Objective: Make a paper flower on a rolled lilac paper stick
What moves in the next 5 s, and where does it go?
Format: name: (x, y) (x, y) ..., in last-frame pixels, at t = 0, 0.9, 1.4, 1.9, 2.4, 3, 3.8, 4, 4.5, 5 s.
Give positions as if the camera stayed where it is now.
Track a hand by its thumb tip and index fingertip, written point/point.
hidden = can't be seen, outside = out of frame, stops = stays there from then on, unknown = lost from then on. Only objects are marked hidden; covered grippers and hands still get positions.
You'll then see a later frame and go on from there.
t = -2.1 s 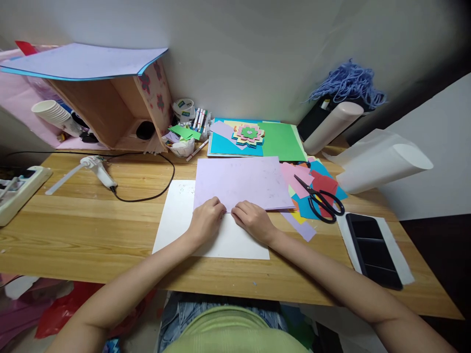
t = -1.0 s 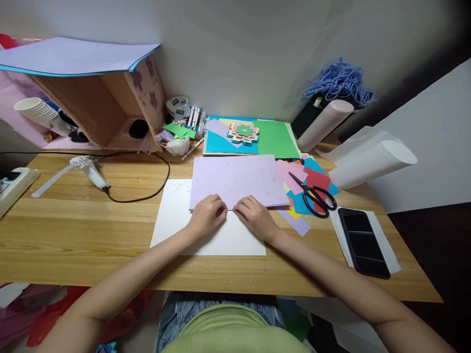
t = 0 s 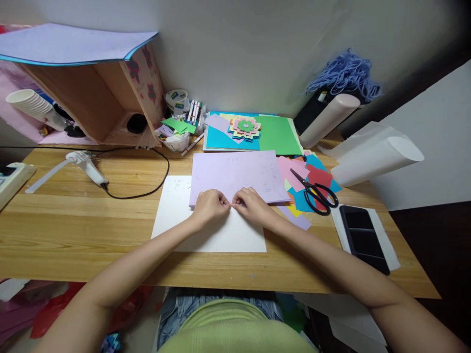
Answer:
left hand: (228, 205)/(227, 208) (230, 206)/(220, 201) (209, 207)/(209, 207) (209, 213)/(213, 213) (208, 207)/(205, 209) (200, 205)/(195, 206) (208, 213)/(210, 213) (209, 210)/(211, 214) (216, 207)/(216, 210) (216, 205)/(211, 198)
right hand: (235, 204)/(235, 205) (237, 208)/(242, 205) (228, 211)/(227, 210) (223, 209)/(222, 212) (224, 209)/(221, 211) (224, 210)/(222, 212) (221, 211)/(219, 212) (221, 209)/(219, 212) (221, 207)/(221, 208) (221, 205)/(228, 201)

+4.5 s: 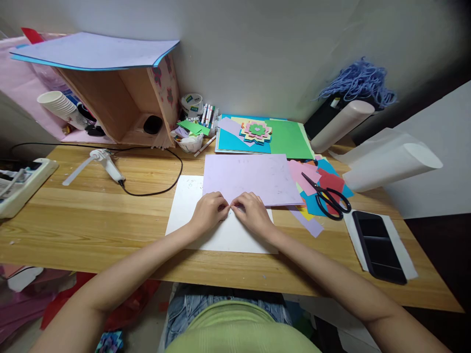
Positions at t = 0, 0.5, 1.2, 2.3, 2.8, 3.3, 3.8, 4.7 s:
left hand: (229, 206)/(228, 210) (228, 205)/(223, 198) (229, 206)/(221, 202) (211, 205)/(204, 205) (216, 209)/(218, 210) (218, 208)/(218, 209) (216, 208)/(216, 212) (218, 207)/(219, 213)
right hand: (233, 206)/(233, 207) (233, 205)/(240, 201) (236, 206)/(236, 206) (226, 206)/(224, 210) stops

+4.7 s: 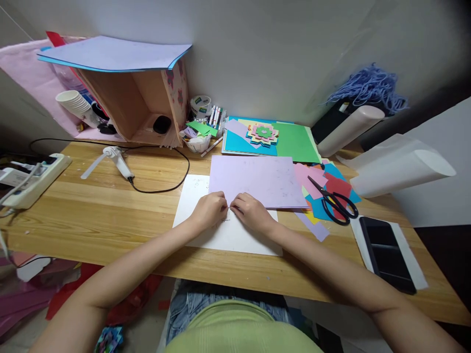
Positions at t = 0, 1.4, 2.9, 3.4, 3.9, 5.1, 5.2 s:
left hand: (224, 207)/(224, 213) (217, 207)/(215, 209) (217, 209)/(217, 213) (218, 207)/(221, 211) (219, 207)/(219, 208) (215, 206)/(212, 204) (213, 206)/(214, 207)

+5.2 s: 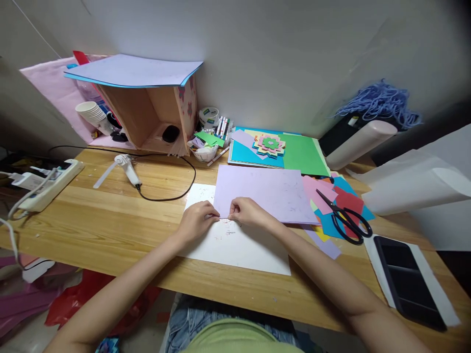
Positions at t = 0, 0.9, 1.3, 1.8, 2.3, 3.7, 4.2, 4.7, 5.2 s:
left hand: (218, 217)/(219, 218) (217, 217)/(216, 221) (215, 216)/(217, 219) (216, 216)/(214, 219) (218, 216)/(207, 211) (212, 216)/(208, 208) (213, 216)/(213, 214) (220, 217)/(218, 217) (250, 220)/(247, 219)
right hand: (231, 218)/(232, 217) (225, 219)/(224, 224) (225, 217)/(225, 222) (229, 216)/(226, 218) (225, 218)/(229, 216) (227, 218)/(229, 217) (225, 216)/(231, 215) (254, 216)/(256, 216) (268, 222)/(269, 223)

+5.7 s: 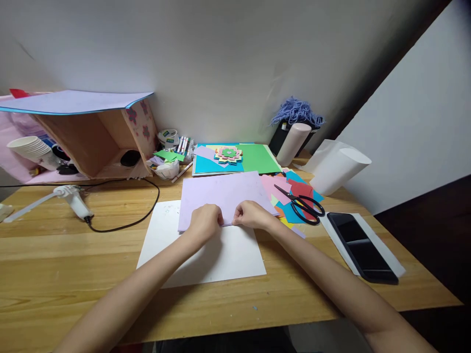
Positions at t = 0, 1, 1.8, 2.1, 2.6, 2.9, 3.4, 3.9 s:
left hand: (214, 224)/(221, 225) (221, 225)/(223, 230) (225, 224)/(226, 225) (226, 222)/(226, 225) (225, 224)/(228, 225) (227, 219)/(231, 220) (231, 218)/(230, 220) (226, 224)/(228, 227)

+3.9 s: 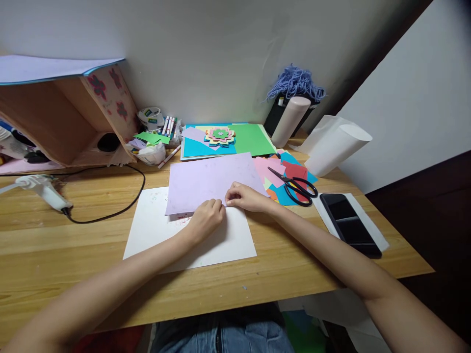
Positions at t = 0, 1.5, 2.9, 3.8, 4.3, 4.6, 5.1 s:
left hand: (215, 210)/(218, 213) (228, 208)/(230, 212) (235, 202)/(236, 205) (235, 204)/(233, 207) (235, 201)/(234, 205) stops
right hand: (228, 203)/(227, 204) (238, 204)/(241, 199) (244, 199)/(243, 201) (252, 203)/(252, 207) (252, 198)/(251, 203) (251, 199)/(249, 202) (259, 200)/(254, 202)

